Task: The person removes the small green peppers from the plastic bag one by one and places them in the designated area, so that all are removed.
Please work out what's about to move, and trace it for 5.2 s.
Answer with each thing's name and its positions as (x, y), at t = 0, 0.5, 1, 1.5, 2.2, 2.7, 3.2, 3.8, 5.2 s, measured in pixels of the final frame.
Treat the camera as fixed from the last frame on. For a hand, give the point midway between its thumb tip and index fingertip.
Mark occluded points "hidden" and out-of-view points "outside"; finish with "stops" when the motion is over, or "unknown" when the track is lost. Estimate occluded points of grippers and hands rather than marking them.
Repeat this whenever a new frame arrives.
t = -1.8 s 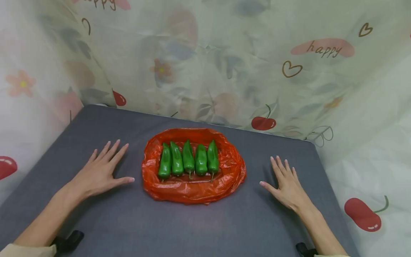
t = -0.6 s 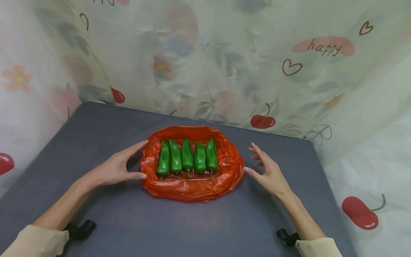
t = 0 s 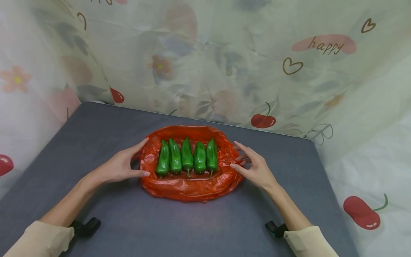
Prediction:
small green pepper: (212, 156) (212, 156) (212, 156) (212, 156) (211, 156) (211, 154) (214, 153) (218, 152) (245, 144)
left hand: (152, 154) (155, 155) (156, 157) (157, 158) (158, 160) (158, 161) (159, 161) (158, 159) (154, 157)
right hand: (232, 153) (222, 156) (218, 156) (213, 155) (208, 156) (209, 156) (211, 154) (217, 155) (242, 146)

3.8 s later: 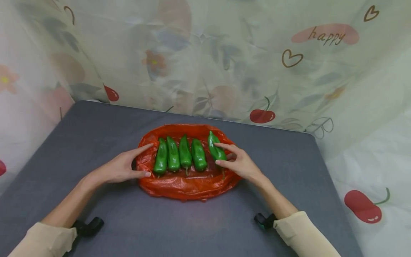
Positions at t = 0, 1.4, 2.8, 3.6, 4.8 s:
small green pepper: (216, 149) (244, 140) (248, 136) stops
right hand: (216, 152) (241, 143) (245, 137) stops

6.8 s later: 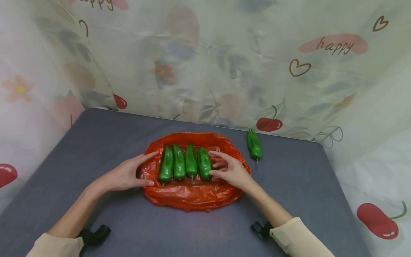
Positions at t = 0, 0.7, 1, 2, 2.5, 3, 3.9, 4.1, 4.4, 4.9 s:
small green pepper: (204, 164) (204, 163) (204, 163) (206, 162) (209, 160) (215, 160) (231, 157) (236, 157) (242, 155) (253, 151)
right hand: (210, 161) (203, 165) (203, 165) (204, 163) (207, 163) (214, 163) (230, 161) (234, 160) (240, 160) (252, 155)

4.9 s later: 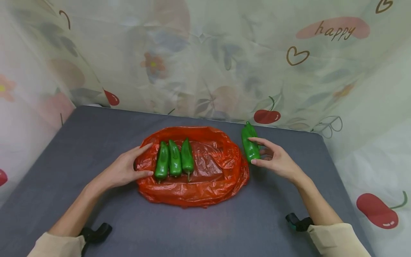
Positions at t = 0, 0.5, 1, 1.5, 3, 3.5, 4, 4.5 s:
small green pepper: (250, 146) (257, 139) (263, 136) (266, 134) (262, 137) stops
right hand: (249, 150) (256, 144) (261, 139) (263, 137) (260, 139) (261, 136) (265, 136) (270, 136)

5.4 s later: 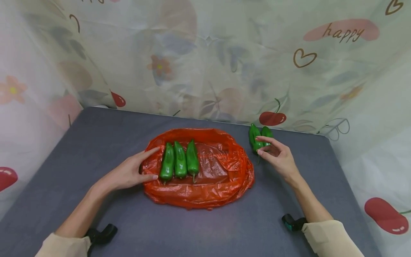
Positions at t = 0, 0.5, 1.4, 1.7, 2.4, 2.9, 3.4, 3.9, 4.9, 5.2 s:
right hand: (256, 144) (245, 146) (225, 156) (219, 156) (205, 157) (198, 158) (193, 159) (190, 160) (194, 159) (197, 157)

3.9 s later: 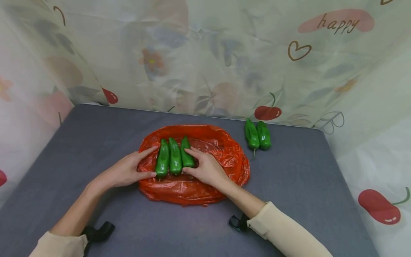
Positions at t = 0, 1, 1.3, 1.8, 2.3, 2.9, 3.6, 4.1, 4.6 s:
small green pepper: (187, 154) (189, 154) (192, 153) (195, 153) (203, 152) (214, 149) (234, 147) (246, 144) (258, 141)
right hand: (185, 157) (189, 156) (192, 154) (196, 152) (204, 152) (216, 152) (235, 149) (246, 147) (257, 144)

